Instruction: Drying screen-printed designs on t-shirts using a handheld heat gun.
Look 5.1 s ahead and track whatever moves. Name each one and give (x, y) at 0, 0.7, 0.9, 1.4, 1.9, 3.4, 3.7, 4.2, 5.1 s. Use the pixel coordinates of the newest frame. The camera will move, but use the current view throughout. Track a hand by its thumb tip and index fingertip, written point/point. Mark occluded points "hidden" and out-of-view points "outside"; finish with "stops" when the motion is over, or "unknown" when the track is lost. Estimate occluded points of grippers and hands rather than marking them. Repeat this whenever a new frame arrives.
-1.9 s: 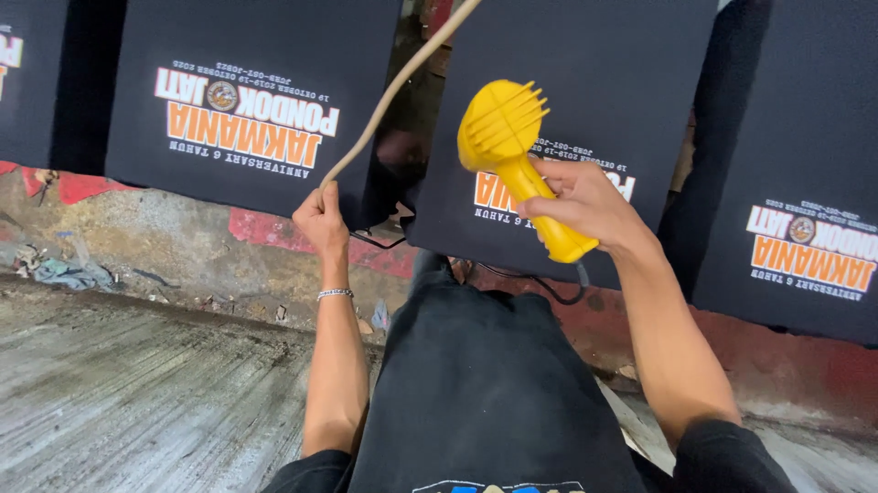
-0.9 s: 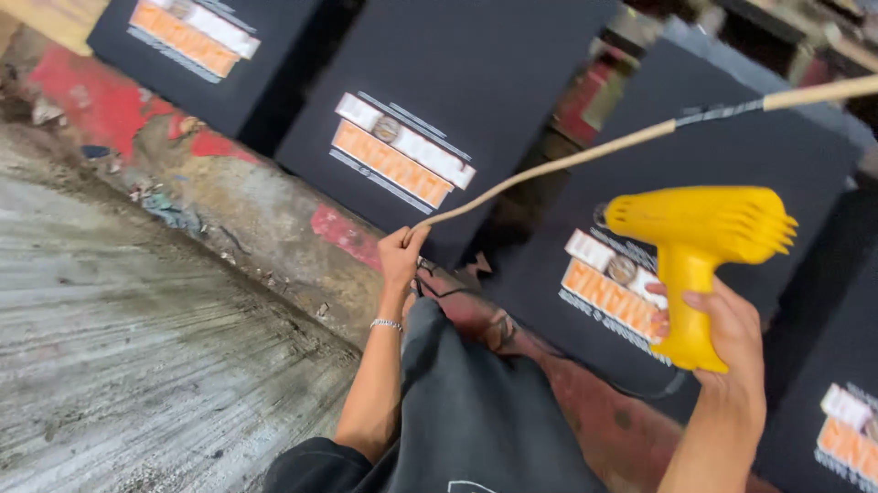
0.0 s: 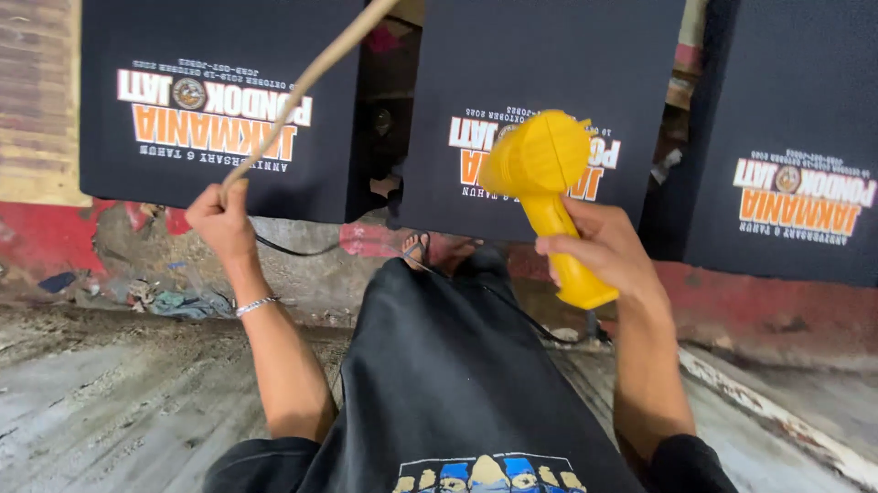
yellow heat gun: (545, 188) (504, 177) (519, 179) (498, 147) (501, 170) (538, 158) (541, 168) (562, 182) (572, 175)
beige power cable with black tape: (305, 82) (344, 89) (352, 96) (346, 83) (330, 85) (338, 64) (339, 59) (359, 38) (363, 30)
left hand: (246, 178)/(233, 215) (247, 172)/(236, 207) (251, 170)/(239, 205) (254, 168)/(243, 204) (252, 166)/(245, 200) (246, 166)/(243, 201) stops
right hand: (539, 244)/(533, 216) (496, 233)/(501, 208) (502, 231)/(507, 207) (486, 210)/(495, 179) (489, 220)/(500, 185) (514, 212)/(528, 181) (515, 220)/(531, 189) (542, 230)/(555, 196) (549, 226)/(560, 194)

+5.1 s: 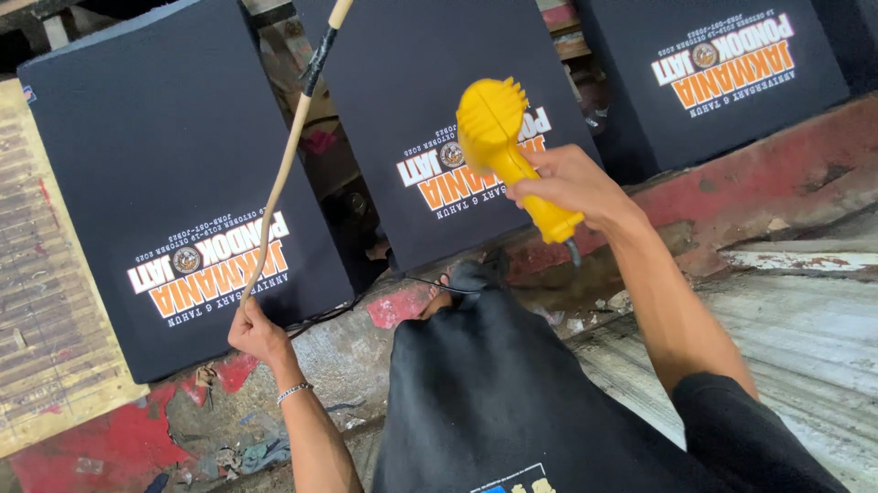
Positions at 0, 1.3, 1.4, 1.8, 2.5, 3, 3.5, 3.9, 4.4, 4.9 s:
yellow heat gun: (505, 151) (529, 124) (545, 140) (548, 133) (559, 129) (580, 143) (573, 105) (587, 103) (614, 97) (605, 80)
beige power cable with black tape: (294, 140) (300, 129) (306, 129) (297, 121) (291, 122) (305, 135) (302, 131) (300, 122) (310, 115) (325, 114)
left hand: (252, 294)/(263, 328) (255, 294)/(265, 325) (254, 294)/(263, 324) (252, 300)/(264, 329) (280, 267)/(304, 300) (292, 274)/(316, 302) (300, 278)/(323, 305) (295, 277)/(320, 303) (296, 278)/(320, 304) (308, 277)/(326, 307)
right hand: (509, 200)/(508, 171) (532, 179)/(534, 139) (544, 187)/(540, 153) (550, 173)/(536, 155) (563, 170)/(566, 131) (593, 175)/(579, 135) (586, 151)/(576, 115) (598, 151)/(588, 114) (621, 139)/(613, 106) (613, 126)/(603, 94)

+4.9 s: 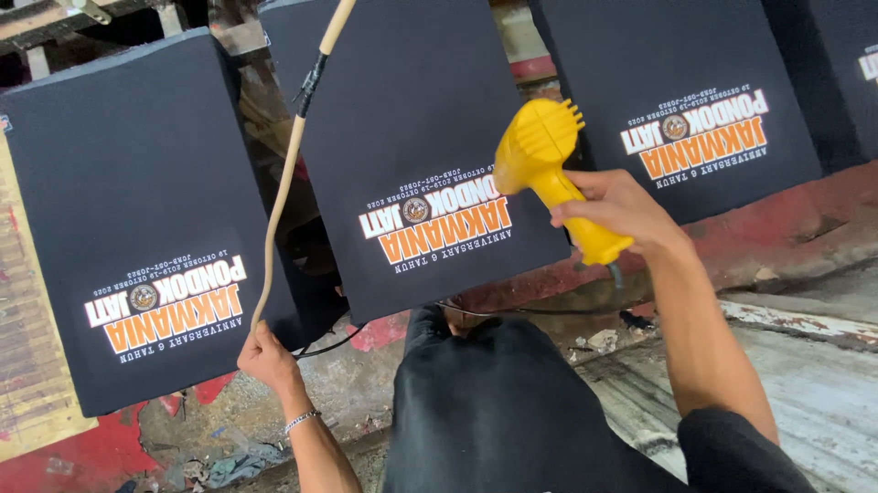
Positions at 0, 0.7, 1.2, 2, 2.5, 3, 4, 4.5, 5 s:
yellow heat gun: (546, 170) (530, 168) (523, 168) (495, 181) (484, 170) (467, 198) (449, 191) (447, 206) (409, 207)
beige power cable with black tape: (291, 159) (301, 149) (300, 158) (299, 167) (294, 174) (293, 173) (308, 127) (339, 134) (341, 128)
right hand: (547, 219)/(548, 179) (538, 220)/(536, 177) (526, 214)/(525, 171) (503, 229)/(498, 182) (497, 218)/(490, 177) (485, 234)/(471, 193) (472, 234)/(459, 214) (462, 240)/(449, 201) (426, 240)/(416, 200)

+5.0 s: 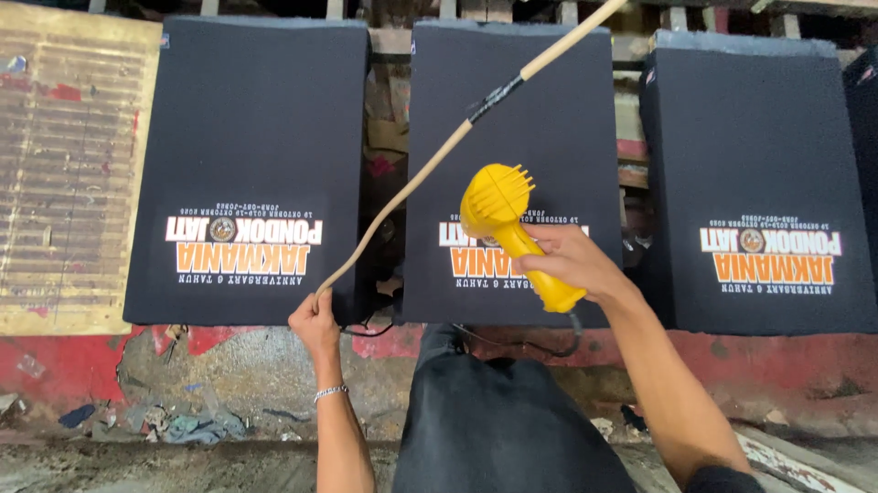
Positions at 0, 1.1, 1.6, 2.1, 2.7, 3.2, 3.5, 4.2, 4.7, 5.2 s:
yellow heat gun: (508, 227) (485, 230) (481, 226) (507, 214) (528, 200) (164, 262) (131, 264) (113, 237) (120, 250) (99, 230)
beige power cable with black tape: (451, 141) (426, 163) (431, 168) (447, 156) (457, 184) (280, 220) (206, 197) outside outside outside
left hand: (329, 285)/(320, 318) (322, 286)/(317, 321) (325, 287)/(317, 322) (329, 287)/(319, 322) (283, 329)/(277, 358) (72, 347)/(50, 379) (4, 344)/outside outside unknown
right hand: (517, 262)/(512, 224) (499, 271)/(490, 229) (492, 265)/(482, 226) (515, 251)/(509, 215) (542, 244)/(522, 231) (161, 317)/(179, 268) (122, 321)/(156, 264) (111, 297)/(124, 265) (121, 303)/(131, 269) (103, 301)/(117, 258)

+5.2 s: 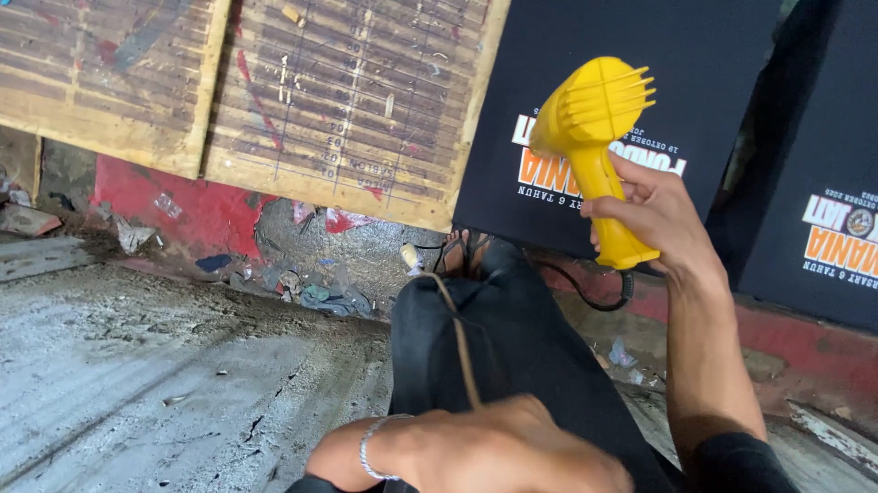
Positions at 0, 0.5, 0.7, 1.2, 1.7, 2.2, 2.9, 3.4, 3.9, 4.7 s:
yellow heat gun: (593, 144) (615, 168) (598, 152) (629, 179) (631, 155) (656, 171) (668, 169) (657, 195) (660, 176) (658, 153)
beige power cable with black tape: (622, 317) (648, 284) (691, 262) (703, 229) (701, 231) (717, 232) (706, 242) (679, 268) (683, 257) (673, 259)
right hand: (594, 230)/(586, 178) (618, 230)/(600, 178) (611, 218)/(599, 160) (660, 233)/(632, 176) (656, 210)/(635, 159) (682, 223)/(654, 165) (686, 223)/(661, 166) (695, 237)/(658, 187) (688, 229)/(658, 174) (684, 212)/(649, 158)

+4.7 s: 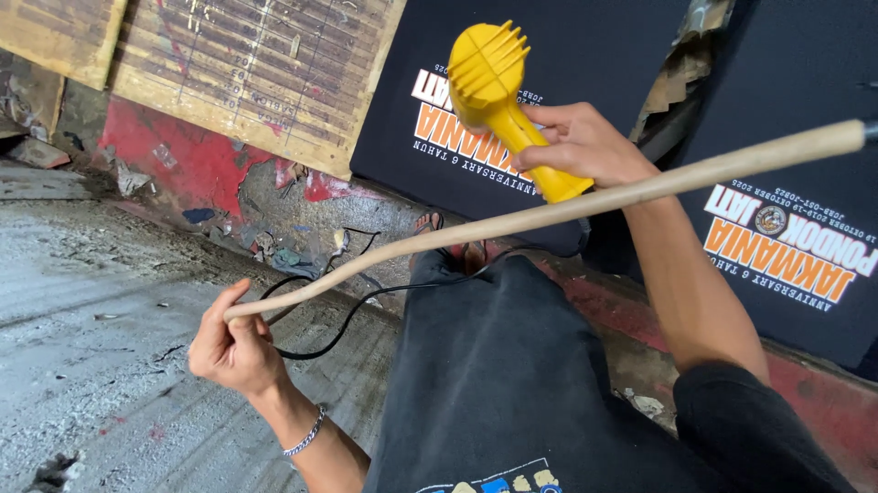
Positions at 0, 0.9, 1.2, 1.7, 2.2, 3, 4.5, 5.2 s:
yellow heat gun: (502, 105) (558, 137) (564, 142) (570, 178) (602, 163) (596, 152) (634, 137) (606, 139)
beige power cable with black tape: (521, 220) (527, 173) (533, 174) (524, 168) (528, 162) (537, 161) (557, 153) (605, 95)
left hand: (238, 305)/(242, 286) (229, 282)/(232, 264) (240, 282)/(241, 259) (245, 272)/(247, 250) (243, 272)/(249, 250) (238, 270)/(244, 246) (246, 258)/(257, 243) (273, 223)/(274, 251)
right hand: (518, 166)/(504, 114) (564, 200)/(554, 154) (571, 210)/(563, 165) (586, 226)/(578, 166) (600, 226)/(596, 163) (597, 208)/(587, 155) (626, 195)/(619, 143) (604, 194)/(598, 133)

